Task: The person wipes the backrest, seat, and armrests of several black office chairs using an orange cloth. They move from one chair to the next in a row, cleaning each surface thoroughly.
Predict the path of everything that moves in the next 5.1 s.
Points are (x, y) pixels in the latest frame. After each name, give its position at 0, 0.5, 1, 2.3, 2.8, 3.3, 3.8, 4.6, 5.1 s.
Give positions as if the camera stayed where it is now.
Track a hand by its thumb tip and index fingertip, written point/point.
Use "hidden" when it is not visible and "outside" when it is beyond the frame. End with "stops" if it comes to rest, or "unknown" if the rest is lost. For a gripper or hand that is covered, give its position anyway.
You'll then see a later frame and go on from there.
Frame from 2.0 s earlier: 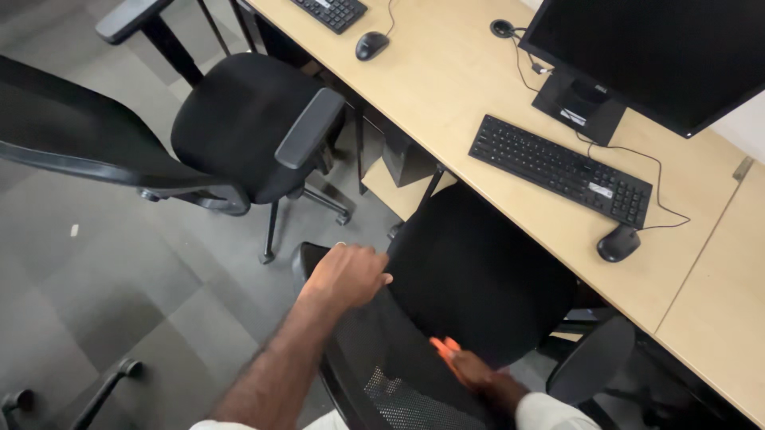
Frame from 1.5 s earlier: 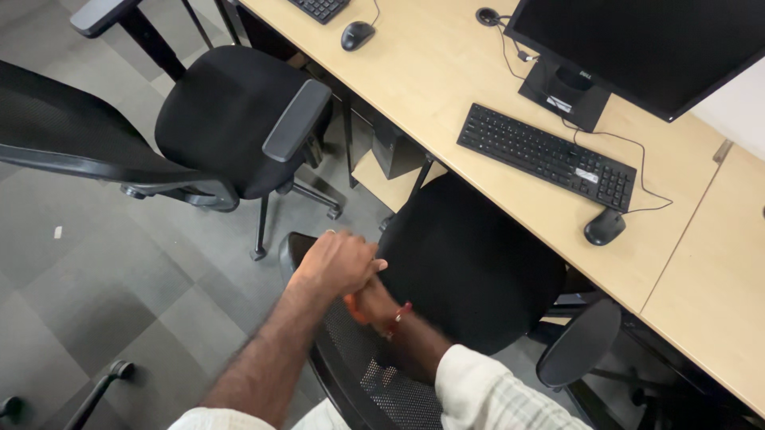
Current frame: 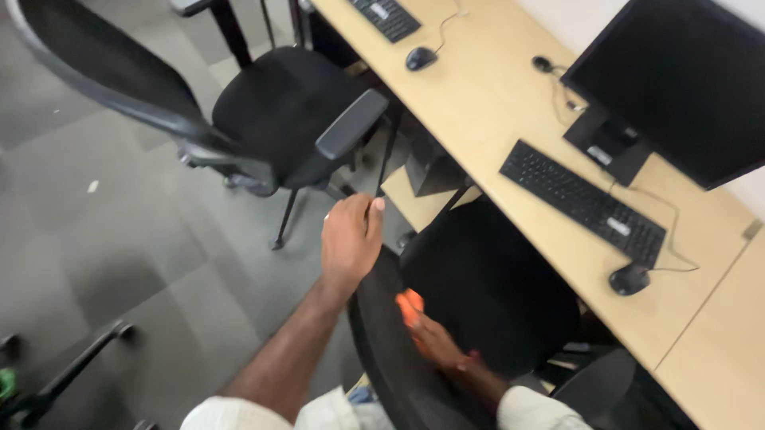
orange cloth: (410, 307) (406, 318) (374, 280) (413, 343) (419, 326) (389, 343) (451, 394) (488, 418) (429, 414)
left hand: (380, 200)/(372, 210) (374, 198)/(373, 215) (377, 198)/(369, 218) (391, 203)/(377, 226) (387, 203)/(373, 224) (378, 200)/(365, 220) (388, 208)/(374, 224) (420, 327)/(401, 335) (441, 336)/(412, 323)
right hand: (413, 322)/(403, 304) (416, 327)/(402, 313) (371, 277)/(359, 264) (426, 361)/(413, 339) (418, 332)/(408, 320) (406, 370)/(388, 342) (462, 414)/(441, 391) outside/(472, 412) outside/(416, 398)

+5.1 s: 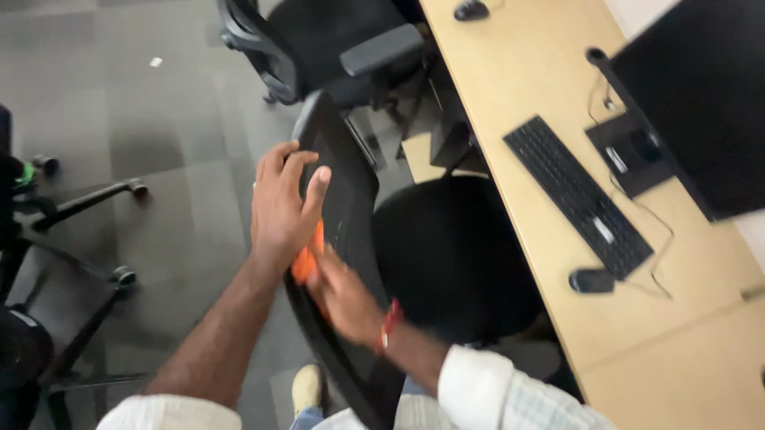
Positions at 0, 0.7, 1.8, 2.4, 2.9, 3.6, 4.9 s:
orange cloth: (307, 260) (322, 134) (314, 273) (317, 159) (387, 330) (357, 261) (386, 341)
left hand: (327, 172)/(312, 157) (315, 197)/(295, 173) (319, 218)/(276, 178) (307, 220)/(283, 199) (344, 263)/(322, 232) (361, 288)/(329, 253) (363, 279)/(334, 251)
right hand: (312, 282)/(305, 247) (315, 155)/(317, 125) (318, 285)/(305, 254) (309, 185)/(309, 149) (395, 355)/(377, 326) (361, 280)/(354, 259) (383, 322)/(377, 297)

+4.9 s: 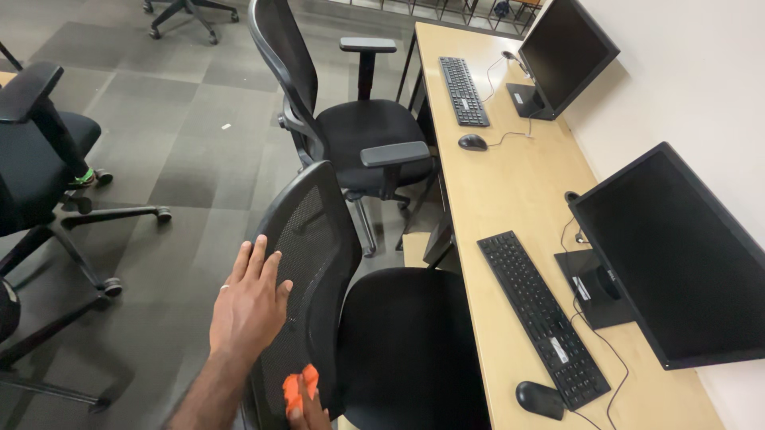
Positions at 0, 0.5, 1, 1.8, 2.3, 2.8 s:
orange cloth: (300, 389) (286, 283) (330, 204) (310, 164) (348, 258) (333, 334)
right hand: (303, 366)/(310, 344) (286, 297)/(275, 288) (320, 215)/(334, 200) (312, 169)/(321, 153) (350, 247)/(346, 238) (335, 322)/(315, 331)

